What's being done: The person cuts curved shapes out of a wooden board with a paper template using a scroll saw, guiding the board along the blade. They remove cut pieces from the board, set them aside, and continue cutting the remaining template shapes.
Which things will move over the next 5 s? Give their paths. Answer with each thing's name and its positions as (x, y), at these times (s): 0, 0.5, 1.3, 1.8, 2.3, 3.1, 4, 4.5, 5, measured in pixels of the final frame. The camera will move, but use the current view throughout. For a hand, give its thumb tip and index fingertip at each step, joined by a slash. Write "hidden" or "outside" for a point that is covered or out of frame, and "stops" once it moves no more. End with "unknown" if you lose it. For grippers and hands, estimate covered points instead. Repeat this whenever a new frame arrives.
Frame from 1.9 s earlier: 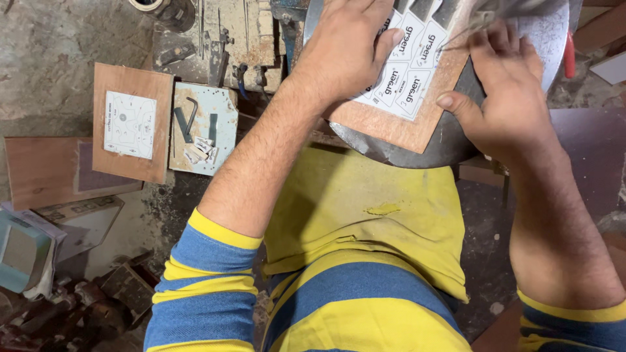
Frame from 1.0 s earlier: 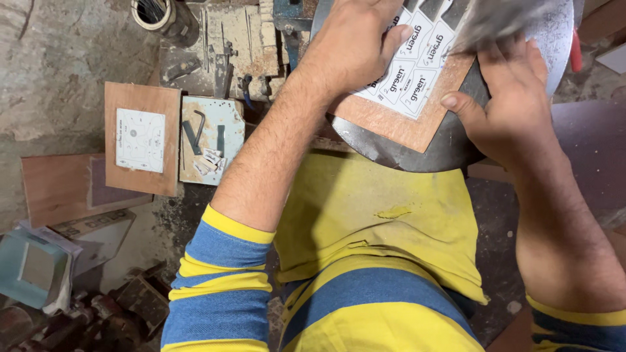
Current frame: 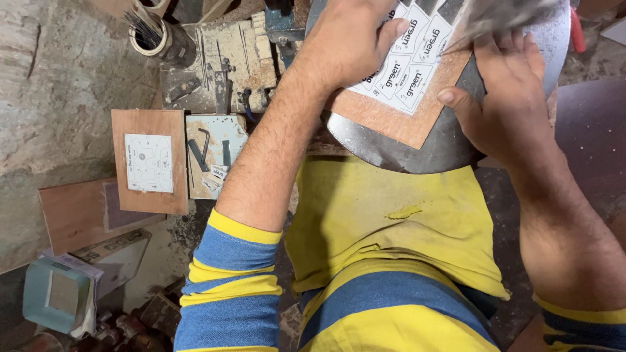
wooden board with white cutting-die paper template: (409, 47) (408, 46) (394, 44) (386, 45) (377, 63) (382, 70) (383, 74) (388, 77) (389, 73)
left hand: (402, 25)/(393, 8) (398, 26)/(390, 7) (380, 36)/outside (371, 51)/(342, 2) (361, 82)/(332, 39) (409, 51)/(422, 12) (407, 50)/(421, 10) (405, 52)/(418, 12) (407, 46)/(419, 5)
right hand: (443, 97)/(475, 34) (443, 92)/(471, 27) (447, 74)/(452, 31) (450, 63)/(448, 27) (468, 53)/(462, 46) (482, 48)/(478, 47) unknown

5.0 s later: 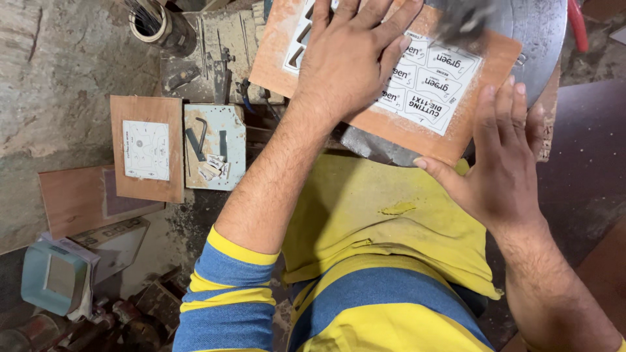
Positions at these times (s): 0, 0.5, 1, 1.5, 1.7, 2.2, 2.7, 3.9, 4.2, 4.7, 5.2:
wooden board with white cutting-die paper template: (385, 66) (385, 61) (386, 59) (386, 57) (386, 56) (387, 54) (390, 51) (423, 89) (426, 87) (428, 89) (434, 87)
left hand: (403, 38)/outside (403, 35)/outside (403, 32)/outside (403, 29)/(407, 3) (403, 27)/(406, 2) (403, 29)/outside (409, 42)/(425, 13) (395, 57)/(413, 15) (397, 58)/(418, 13) (401, 59)/(416, 7) (405, 69)/(404, 13)
right hand: (421, 165)/(490, 92) (424, 159)/(492, 86) (425, 156)/(493, 82) (421, 153)/(492, 80) (419, 153)/(496, 78) (423, 140)/(500, 72) (445, 140)/(505, 51) (451, 113)/(506, 62) (453, 93)/(500, 50) (471, 72)/(502, 19) (486, 59)/(501, 43)

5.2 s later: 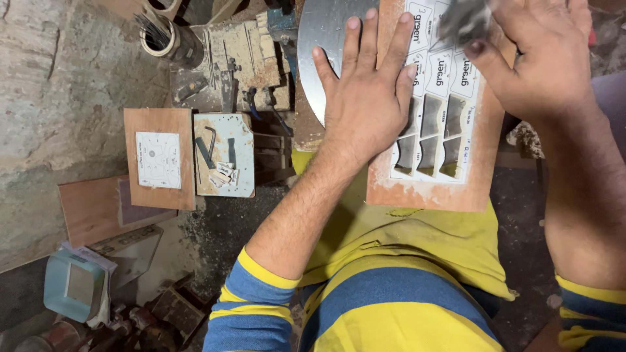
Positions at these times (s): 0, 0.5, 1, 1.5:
left hand: (408, 71)/(405, 17) (410, 69)/(407, 15) (413, 63)/(408, 9) (415, 56)/outside
right hand: (490, 58)/(505, 41) (484, 58)/(505, 43) (493, 52)/(506, 46) (494, 36)/(510, 38)

